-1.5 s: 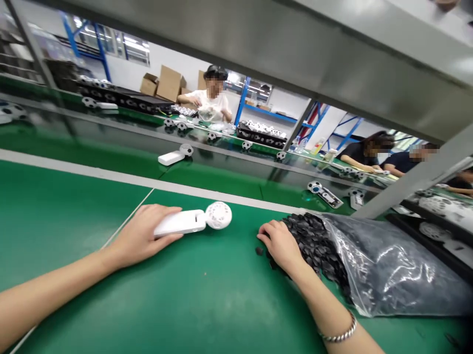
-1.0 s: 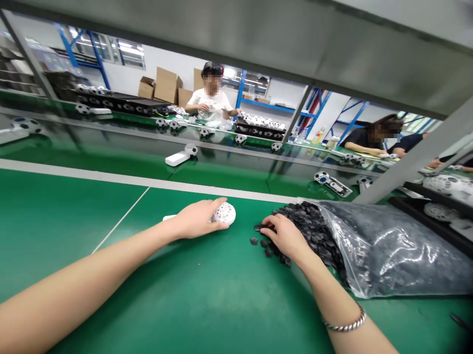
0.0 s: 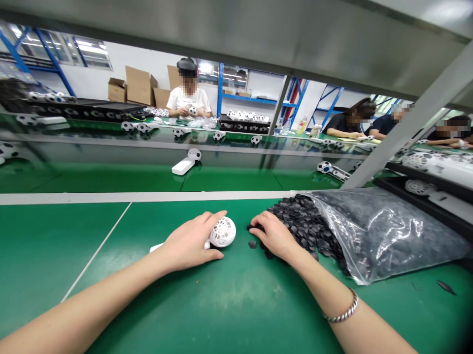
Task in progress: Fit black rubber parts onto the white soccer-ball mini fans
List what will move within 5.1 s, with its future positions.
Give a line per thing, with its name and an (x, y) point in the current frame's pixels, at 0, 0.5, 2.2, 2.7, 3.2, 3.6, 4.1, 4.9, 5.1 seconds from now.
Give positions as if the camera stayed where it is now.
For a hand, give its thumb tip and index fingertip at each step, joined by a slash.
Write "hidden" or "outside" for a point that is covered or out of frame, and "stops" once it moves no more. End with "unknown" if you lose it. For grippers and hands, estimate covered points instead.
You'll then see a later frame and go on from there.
white soccer-ball mini fan: (210, 236) (218, 243) hidden hidden hidden (211, 232) (209, 231) (213, 232) (216, 233)
black rubber pentagon piece: (250, 227) (251, 221) hidden hidden hidden (210, 248) stops
black rubber pentagon piece: hidden hidden (256, 242) (251, 244) (250, 230) (240, 237) (225, 248) (228, 246) (222, 250)
left hand: (222, 250)/(227, 212) (228, 258)/(232, 221) unknown
right hand: (253, 228)/(252, 228) (253, 225)/(252, 223) (248, 253)/(250, 236) (251, 250)/(253, 243) (253, 235)/(244, 230) (245, 237)/(238, 237) (231, 251)/(232, 248) (257, 221)/(256, 217) (262, 221)/(261, 222)

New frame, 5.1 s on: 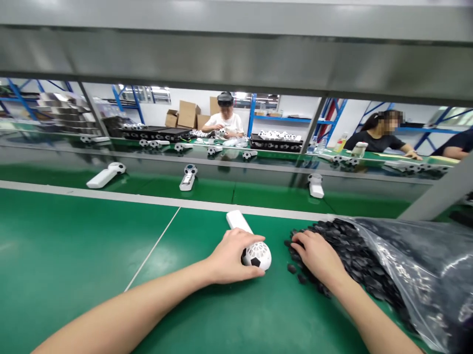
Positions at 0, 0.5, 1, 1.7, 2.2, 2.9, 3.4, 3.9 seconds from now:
white soccer-ball mini fan: (250, 244) (254, 248) (257, 244) (259, 247) (259, 244) (265, 252) (261, 248) (259, 245)
black rubber pentagon piece: (256, 262) (247, 263) (246, 261) (242, 257) (244, 259) (248, 266) hidden hidden
black rubber pentagon piece: hidden hidden (289, 241) (268, 258) (259, 268) (262, 275) (249, 263) (238, 253)
left hand: (264, 277)/(267, 240) (261, 285)/(269, 251) (262, 274)/(269, 250) (252, 276)/(270, 247) (264, 284)/(272, 246) (260, 278)/(274, 241) unknown
right hand: (295, 242)/(293, 243) (298, 244)/(295, 246) (288, 244)/(285, 238) (272, 259)/(268, 259) (263, 270)/(262, 271) (267, 248)/(272, 249) (296, 240)/(293, 240) (297, 238)/(296, 237)

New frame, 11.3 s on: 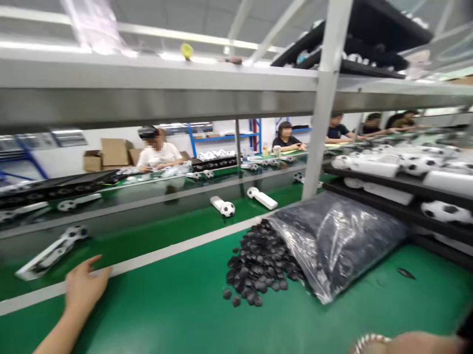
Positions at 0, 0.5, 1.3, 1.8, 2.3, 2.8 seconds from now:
left hand: (101, 269)/(94, 260) (99, 266)/(86, 274) (118, 269)/(103, 283) (121, 269)/(105, 283) (123, 269)/(107, 283) (124, 272)/(110, 284)

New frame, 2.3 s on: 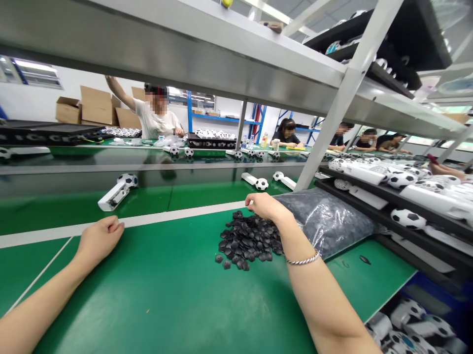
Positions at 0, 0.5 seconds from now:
right hand: (250, 207)/(246, 208) (235, 212)/(233, 205)

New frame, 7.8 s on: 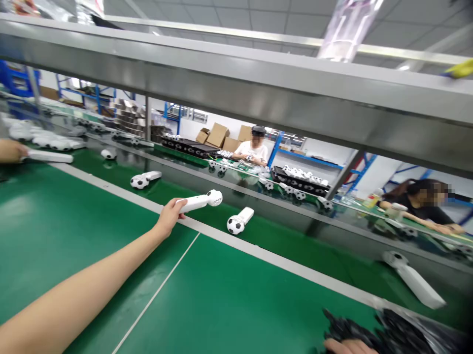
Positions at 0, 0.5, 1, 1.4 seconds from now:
white soccer-ball mini fan: (200, 202) (224, 225) (254, 253) (286, 312)
black rubber pentagon piece: hidden hidden (334, 353) (329, 344)

